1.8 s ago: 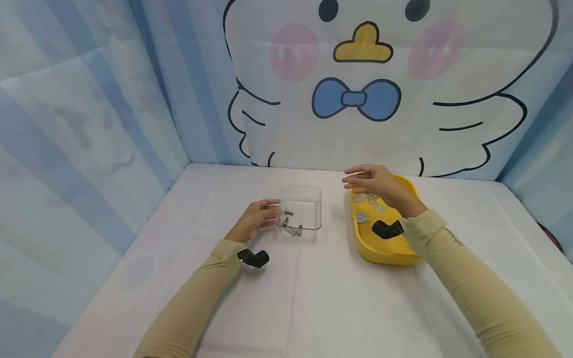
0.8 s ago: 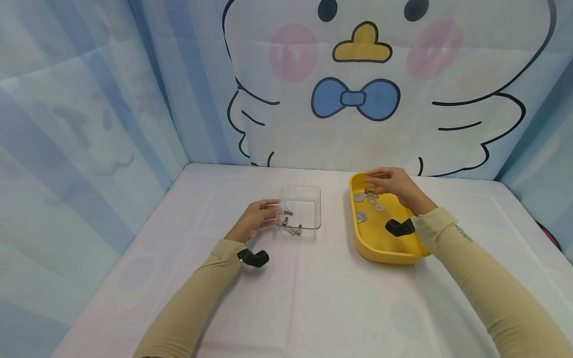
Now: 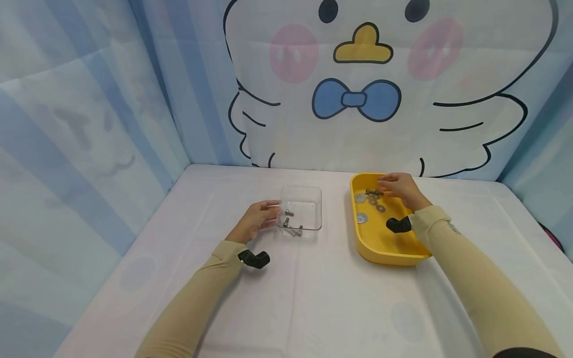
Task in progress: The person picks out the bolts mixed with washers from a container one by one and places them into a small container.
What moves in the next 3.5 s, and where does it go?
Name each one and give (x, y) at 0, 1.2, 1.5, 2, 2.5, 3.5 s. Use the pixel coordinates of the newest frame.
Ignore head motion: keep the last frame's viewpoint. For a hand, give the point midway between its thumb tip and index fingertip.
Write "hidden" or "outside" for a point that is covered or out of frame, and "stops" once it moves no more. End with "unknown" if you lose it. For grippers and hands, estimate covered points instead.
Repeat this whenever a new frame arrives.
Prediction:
right hand: (380, 181) (377, 194) (377, 196) (377, 199) (376, 199) (373, 189)

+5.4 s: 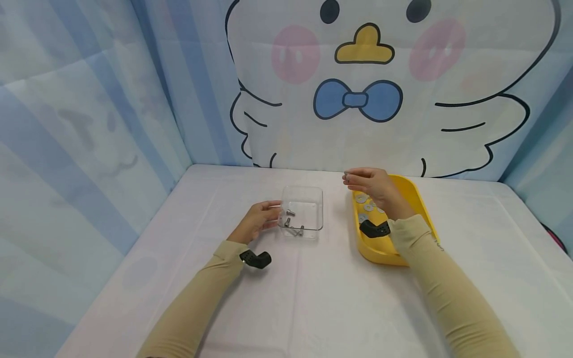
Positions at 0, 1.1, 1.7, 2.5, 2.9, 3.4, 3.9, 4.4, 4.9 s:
silver metal bolt: (345, 176) (321, 186) (312, 189) (309, 199) (313, 205) (295, 214) stops
right hand: (347, 176) (323, 184) (315, 187) (311, 196) (313, 197) (314, 192) (315, 187) (322, 184) (336, 179)

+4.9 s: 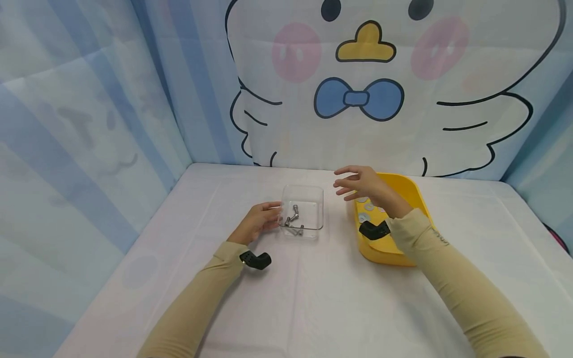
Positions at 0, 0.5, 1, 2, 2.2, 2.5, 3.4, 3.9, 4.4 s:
silver metal bolt: (371, 191) (371, 191) (371, 191) (371, 191) (371, 191) (371, 191) (371, 192) (365, 189) (358, 188)
right hand: (336, 178) (350, 174) (364, 174) (377, 183) (378, 186) (377, 187) (378, 189) (371, 185) (362, 186)

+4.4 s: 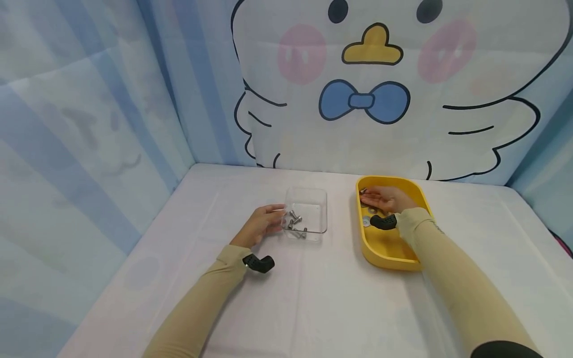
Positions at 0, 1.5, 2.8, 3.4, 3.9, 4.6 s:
silver metal bolt: (363, 191) (362, 196) (348, 174) (329, 176) (324, 180) (321, 183)
right hand: (366, 189) (362, 190) (349, 173) (332, 174) (325, 179) (323, 184)

